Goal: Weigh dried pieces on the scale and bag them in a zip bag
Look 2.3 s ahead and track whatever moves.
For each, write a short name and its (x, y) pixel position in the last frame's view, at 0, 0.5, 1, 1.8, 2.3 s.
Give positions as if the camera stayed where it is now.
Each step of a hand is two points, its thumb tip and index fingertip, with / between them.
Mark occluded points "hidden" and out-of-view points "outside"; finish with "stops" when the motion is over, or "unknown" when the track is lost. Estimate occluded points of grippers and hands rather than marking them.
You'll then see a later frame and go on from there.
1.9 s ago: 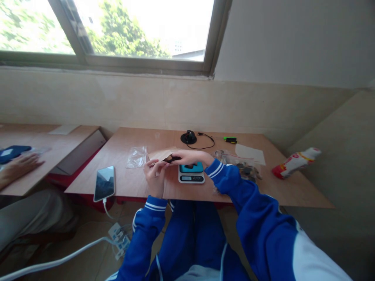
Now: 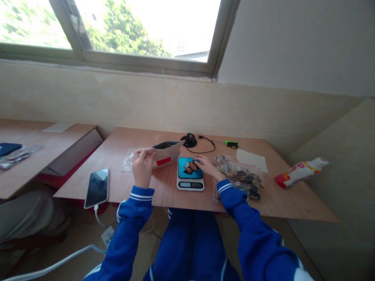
brown paper pouch with red label: (165, 155) (166, 155) (167, 155) (160, 141) (162, 141)
left hand: (154, 153)/(154, 150) (155, 154)/(155, 151) (157, 156)/(156, 154) (152, 134)/(151, 129) (152, 139)/(150, 130)
right hand: (195, 161)/(193, 160) (190, 158)/(189, 158) (200, 138)/(194, 139) (204, 166)/(201, 167) (201, 163)/(196, 161)

